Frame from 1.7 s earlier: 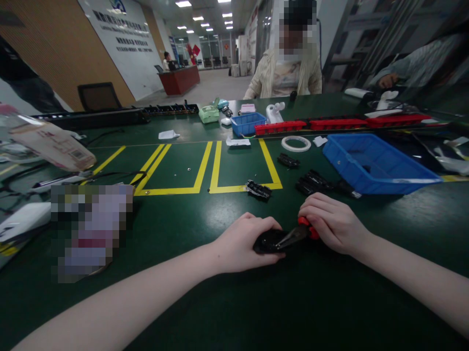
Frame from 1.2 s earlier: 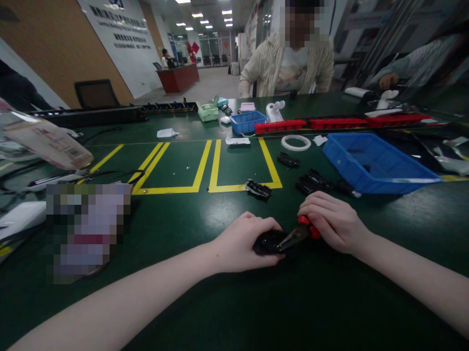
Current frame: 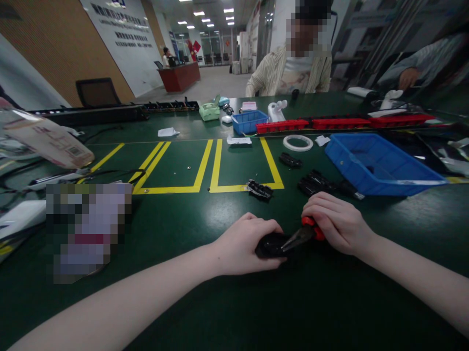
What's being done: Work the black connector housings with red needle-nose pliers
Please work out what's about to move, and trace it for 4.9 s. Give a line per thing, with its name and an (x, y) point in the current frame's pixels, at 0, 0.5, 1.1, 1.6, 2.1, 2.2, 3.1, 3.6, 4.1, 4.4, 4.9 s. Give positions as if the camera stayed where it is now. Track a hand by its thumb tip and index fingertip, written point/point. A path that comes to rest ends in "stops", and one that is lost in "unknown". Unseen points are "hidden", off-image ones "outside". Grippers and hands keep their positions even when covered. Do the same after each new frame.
left hand: (284, 266)/(283, 245) (287, 270)/(283, 247) (293, 271)/(283, 246) stops

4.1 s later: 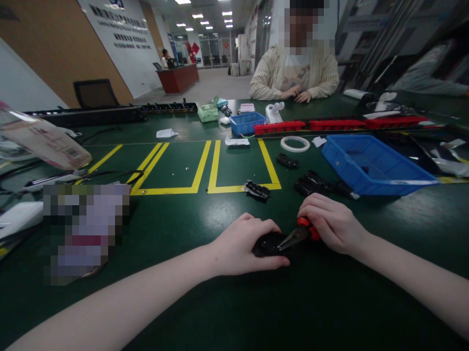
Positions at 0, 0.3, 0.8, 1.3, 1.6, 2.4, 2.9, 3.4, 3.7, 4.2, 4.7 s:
left hand: (290, 269)/(283, 244) (289, 267)/(283, 243) (289, 267)/(279, 242) (290, 265)/(279, 243) (289, 264)/(279, 241) (287, 262)/(278, 240) (289, 256)/(279, 234) (289, 263)/(279, 238) stops

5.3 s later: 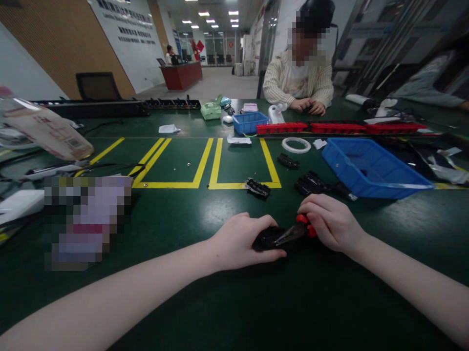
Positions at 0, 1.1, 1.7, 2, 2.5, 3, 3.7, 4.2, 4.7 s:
red-handled needle-nose pliers: (304, 228) (303, 229) (304, 227) (304, 227) (306, 227) (306, 228) (305, 229) (301, 213) (301, 221)
black connector housing: (267, 239) (268, 240) (267, 239) (267, 239) (267, 239) (267, 241) (267, 241) (271, 250) (262, 255)
left hand: (287, 260)/(278, 237) (287, 261)/(279, 237) (286, 259)/(278, 236) (285, 257)/(277, 236) (287, 259)/(277, 236) (286, 262)/(279, 239) (286, 262)/(277, 238) (283, 273)/(282, 242) (272, 278)/(281, 245)
right hand: (308, 213)/(302, 219) (306, 213)/(299, 218) (308, 211)/(301, 218) (307, 212)/(301, 219) (309, 210)/(302, 218) (310, 214)/(302, 220) (306, 214)/(301, 220) (306, 198)/(303, 208) (301, 211)/(301, 214)

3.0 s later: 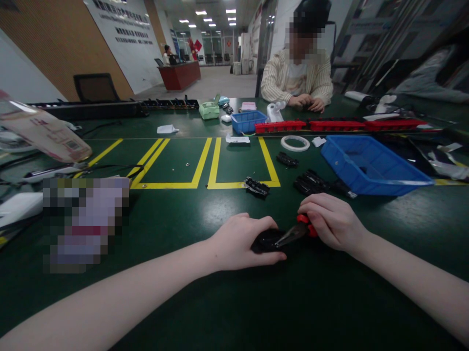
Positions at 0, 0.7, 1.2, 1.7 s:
red-handled needle-nose pliers: (306, 227) (304, 227) (301, 212) (301, 220)
black connector housing: (267, 241) (267, 240) (270, 249) (262, 255)
left hand: (286, 261)/(278, 238) (286, 261)/(277, 238) (283, 272)/(282, 241) (272, 277)/(281, 244)
right hand: (310, 212)/(302, 219) (306, 213)/(300, 219) (305, 197)/(303, 206) (301, 209)/(300, 213)

